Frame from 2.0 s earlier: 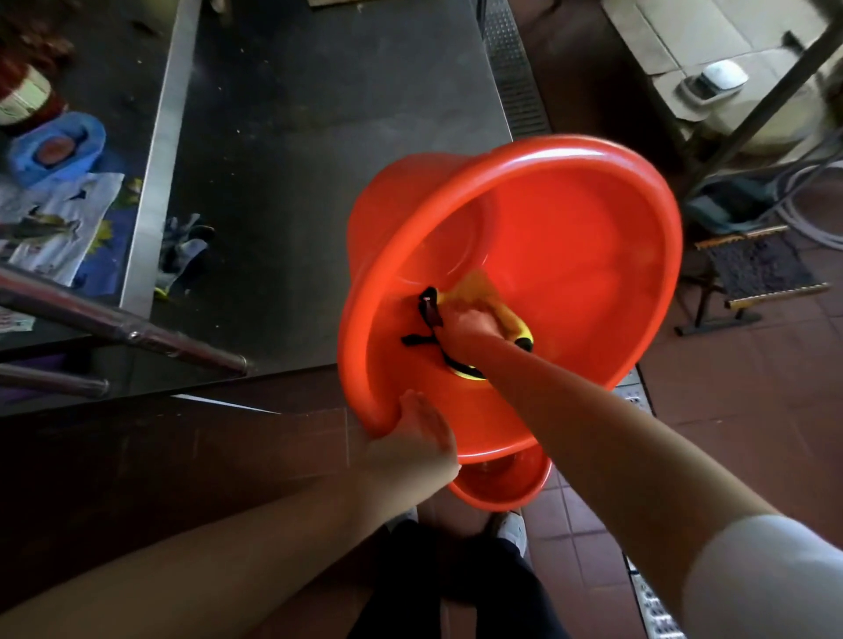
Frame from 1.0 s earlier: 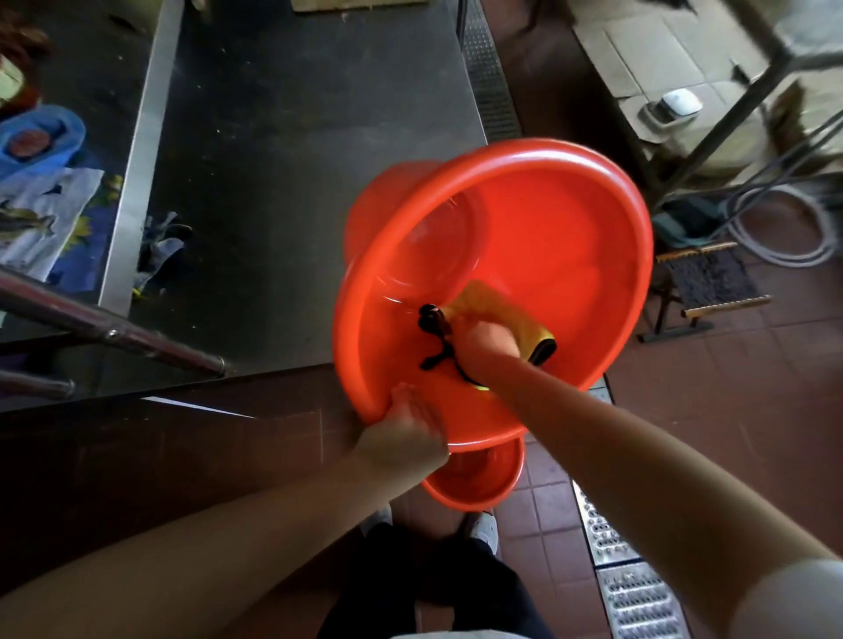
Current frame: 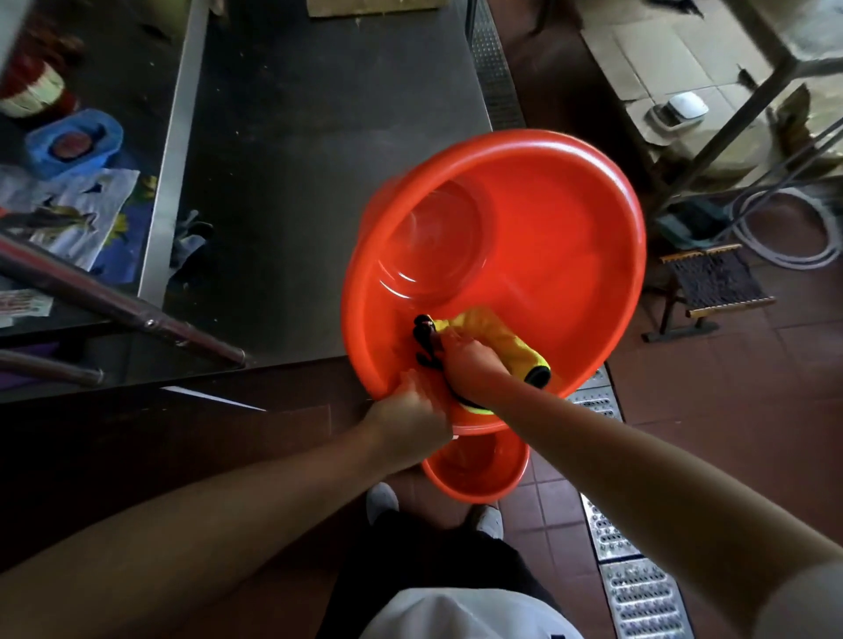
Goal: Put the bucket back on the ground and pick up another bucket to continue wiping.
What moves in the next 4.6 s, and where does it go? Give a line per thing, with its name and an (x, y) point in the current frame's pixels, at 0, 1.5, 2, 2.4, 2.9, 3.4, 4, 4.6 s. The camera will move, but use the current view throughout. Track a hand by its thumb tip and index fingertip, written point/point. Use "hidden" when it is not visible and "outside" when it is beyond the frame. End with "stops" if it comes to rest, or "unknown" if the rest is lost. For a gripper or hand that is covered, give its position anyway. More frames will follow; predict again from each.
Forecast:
large red bucket: (490, 277) (449, 258) (454, 261) (456, 265) (473, 270) stops
yellow cloth with black trim: (482, 356) (510, 352) (490, 370) (476, 374) (502, 343) (465, 337) (454, 317) (499, 397)
left hand: (425, 411)/(412, 399) (364, 372)/(360, 344) (404, 416)/(385, 376) (392, 406)/(378, 363) (381, 413)/(378, 391) (387, 425)/(381, 397) (375, 439)/(376, 395) (382, 430)/(375, 396)
right hand: (444, 346)/(444, 339) (497, 392)/(475, 367) (444, 395)/(445, 358) (412, 379)/(417, 354) (455, 342)/(463, 319) (423, 330)/(428, 311) (421, 317)/(415, 299) (443, 385)/(447, 355)

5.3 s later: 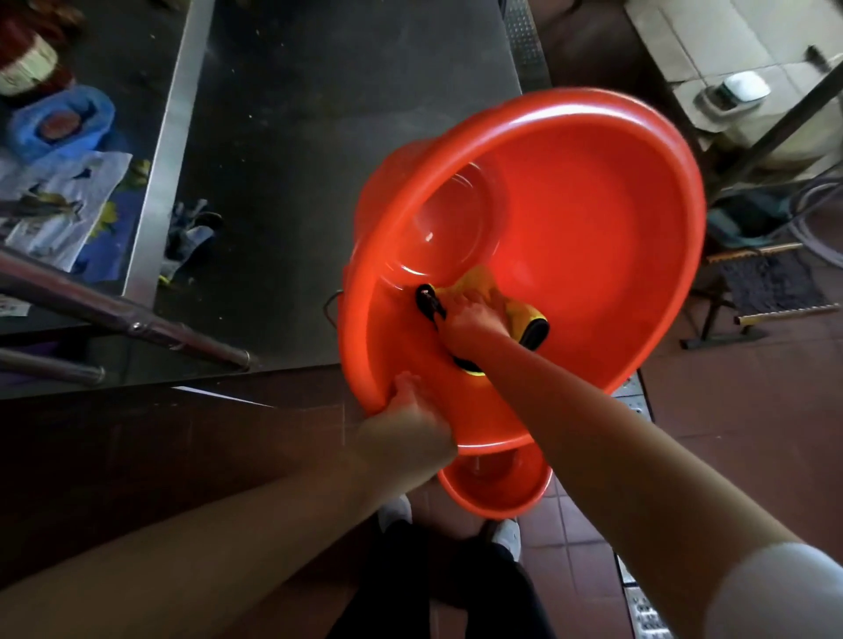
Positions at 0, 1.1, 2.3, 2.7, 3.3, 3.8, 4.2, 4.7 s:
large red bucket: (516, 266) (470, 267) (491, 290) (493, 292) (495, 295) (485, 297) (496, 292) (494, 290)
yellow cloth with black trim: (482, 316) (541, 377) (519, 348) (502, 345) (479, 342) (516, 424) (494, 385) (501, 398)
left hand: (395, 445)/(395, 412) (384, 416)/(376, 358) (384, 469)/(374, 442) unknown
right hand: (441, 313)/(440, 304) (523, 424)/(492, 382) (476, 348)/(474, 324) unknown

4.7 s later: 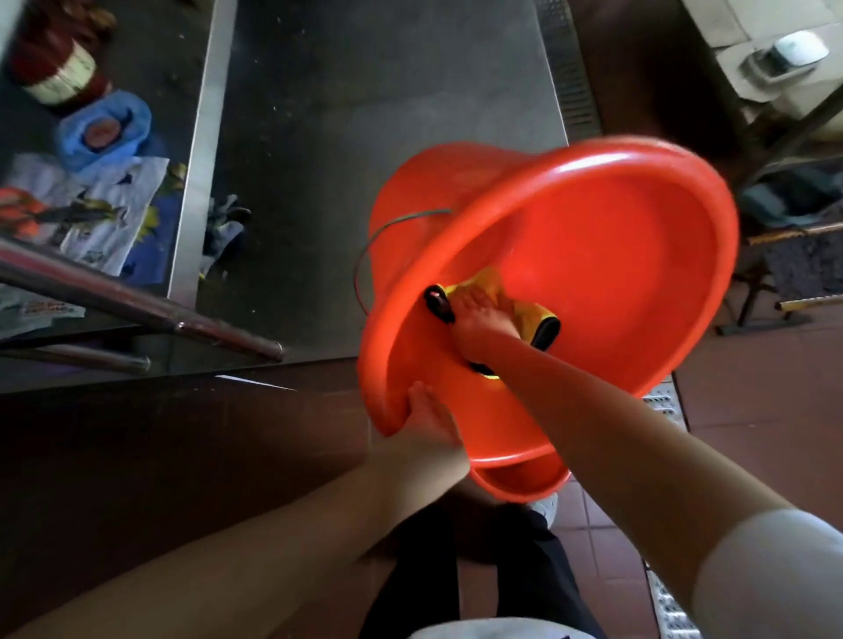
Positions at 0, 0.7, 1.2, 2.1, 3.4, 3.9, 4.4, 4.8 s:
large red bucket: (522, 287) (519, 284) (512, 275) (530, 275) (559, 282) (553, 290) (550, 296) (566, 278)
yellow cloth with black trim: (528, 394) (541, 417) (585, 377) (567, 386) (526, 301) (547, 386) (553, 397) (518, 317)

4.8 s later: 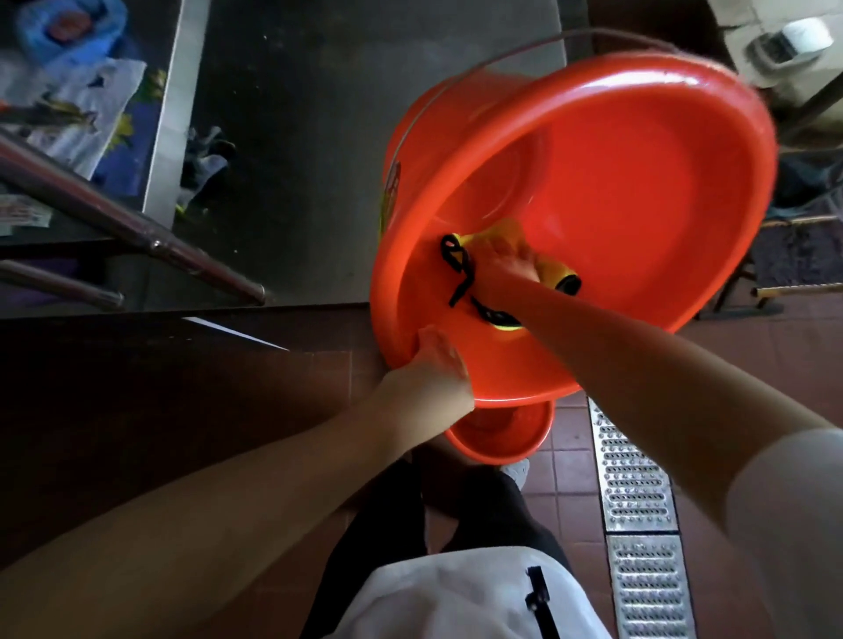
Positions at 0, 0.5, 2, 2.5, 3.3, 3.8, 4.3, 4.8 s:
large red bucket: (562, 224) (534, 227) (511, 184) (526, 208) (540, 221) (542, 227) (544, 232) (545, 238)
yellow cloth with black trim: (508, 271) (530, 327) (566, 315) (575, 316) (535, 292) (528, 298) (522, 303) (542, 349)
left hand: (423, 381)/(424, 354) (428, 391)/(418, 361) (490, 376)/(464, 295) (436, 384)/(414, 343) (427, 367)/(416, 337) unknown
right hand: (480, 268)/(473, 258) (474, 338)/(478, 306) (540, 358)/(521, 317) (530, 323)/(510, 282) (513, 305)/(491, 273) unknown

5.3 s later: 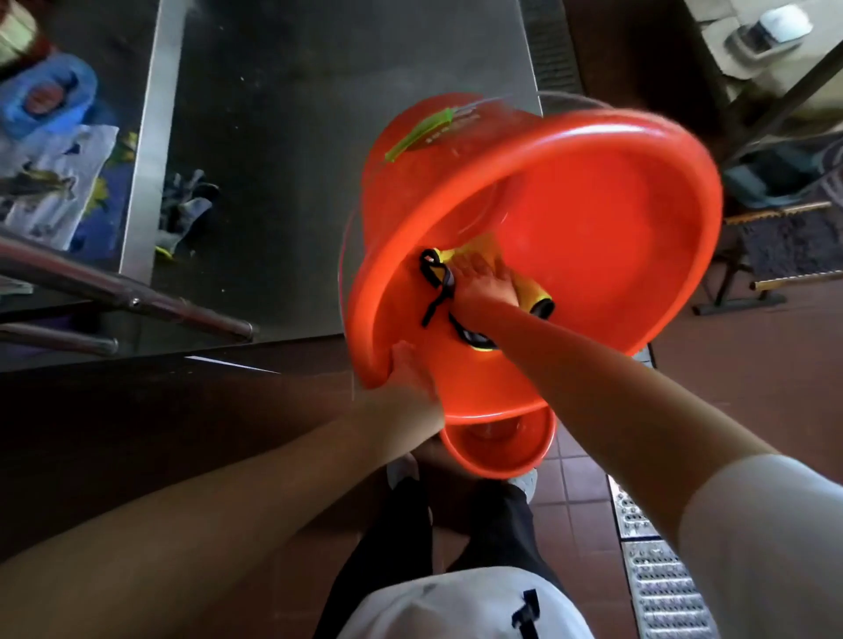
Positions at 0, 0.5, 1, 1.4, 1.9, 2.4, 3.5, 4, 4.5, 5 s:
large red bucket: (523, 256) (495, 238) (444, 237) (453, 210) (460, 218) (473, 246) (482, 240) (493, 252) (498, 263) (503, 273)
yellow cloth with black trim: (485, 287) (502, 353) (524, 348) (517, 344) (488, 354) (463, 332) (458, 292) (514, 381) (503, 363) (493, 347)
left hand: (399, 390)/(392, 349) (414, 388)/(402, 336) (350, 393)/(339, 330) (434, 415)/(409, 322) (402, 375)/(388, 333) (382, 388)/(374, 367) (399, 409)/(386, 375) (395, 397)/(376, 373) unknown
right hand: (458, 283)/(452, 262) (444, 370)/(455, 319) (507, 382)/(485, 349) (492, 371)/(472, 343) (433, 365)/(436, 316) (429, 338)/(425, 296) (427, 285)/(430, 275) (468, 391)/(467, 335) unknown

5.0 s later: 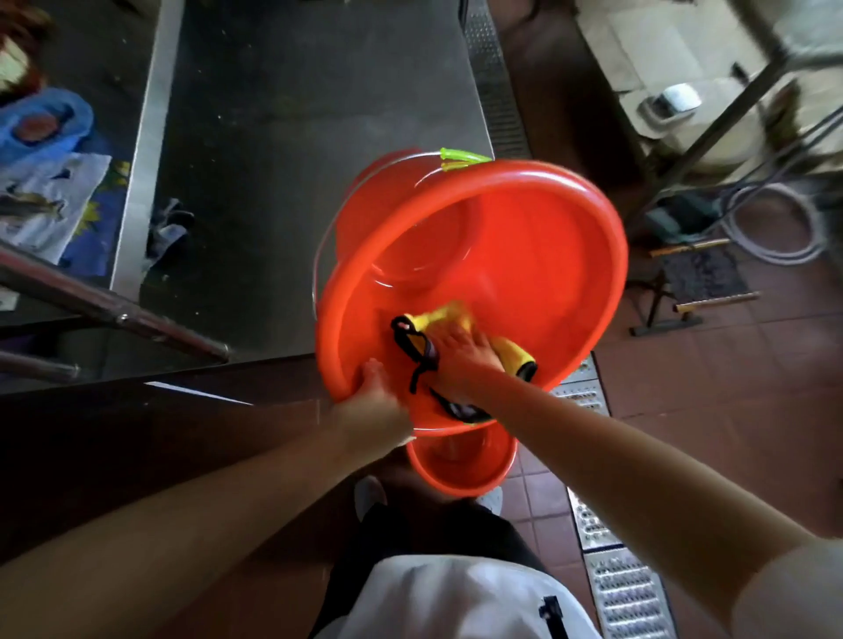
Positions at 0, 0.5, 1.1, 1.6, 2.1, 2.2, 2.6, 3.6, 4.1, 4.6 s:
large red bucket: (469, 290) (461, 276) (431, 264) (438, 261) (445, 269) (446, 271) (452, 277) (464, 279) (473, 276) (466, 281)
yellow cloth with black trim: (462, 357) (477, 388) (492, 360) (464, 372) (448, 348) (445, 343) (434, 327) (479, 398) (448, 335) (449, 341)
left hand: (365, 435)/(354, 405) (380, 403)/(364, 381) (401, 427)/(385, 344) (392, 424)/(358, 380) unknown
right hand: (423, 374)/(428, 326) (441, 445)/(439, 366) (483, 390)/(465, 365) (417, 389)/(418, 342) unknown

